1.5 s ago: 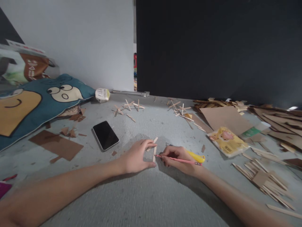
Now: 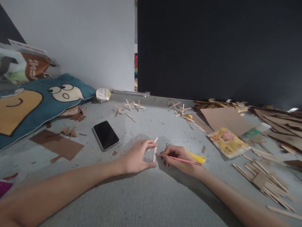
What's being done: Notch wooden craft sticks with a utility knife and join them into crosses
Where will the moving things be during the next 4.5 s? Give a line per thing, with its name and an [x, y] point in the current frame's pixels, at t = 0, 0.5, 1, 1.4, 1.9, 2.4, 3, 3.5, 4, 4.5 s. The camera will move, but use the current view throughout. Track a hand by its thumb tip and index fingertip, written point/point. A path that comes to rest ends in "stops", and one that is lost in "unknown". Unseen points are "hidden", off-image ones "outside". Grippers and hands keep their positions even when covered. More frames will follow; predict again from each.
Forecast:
pink pencil: [179, 159] [179, 159] [182, 160] [184, 158] [184, 165] [177, 184] [164, 191] stops
yellow utility knife: [196, 158] [196, 158] [196, 158] [196, 158] [196, 158] [196, 158] [182, 150] [163, 160] [163, 160] [163, 164]
wooden craft stick: [155, 154] [154, 154] [153, 157] [153, 157] [150, 152] [148, 150] [146, 147] [147, 144] [147, 145] [151, 149]
wooden craft stick: [154, 143] [153, 144] [153, 144] [153, 144] [154, 144] [153, 145] [153, 149] hidden hidden hidden
left hand: [156, 166]/[157, 144] [155, 167]/[156, 143] [149, 152]/[157, 143] [150, 146]/[153, 141] [153, 163]/[152, 146] [155, 150]/[154, 138] [158, 149]/[149, 143] [155, 146]/[149, 139] [155, 146]/[147, 140] [157, 147]/[150, 136]
right hand: [161, 157]/[164, 161] [162, 157]/[164, 161] [164, 153]/[165, 157] [167, 147]/[168, 152] [166, 147]/[167, 151] [166, 156]/[159, 152] [179, 146]/[179, 144] [162, 156]/[159, 150] stops

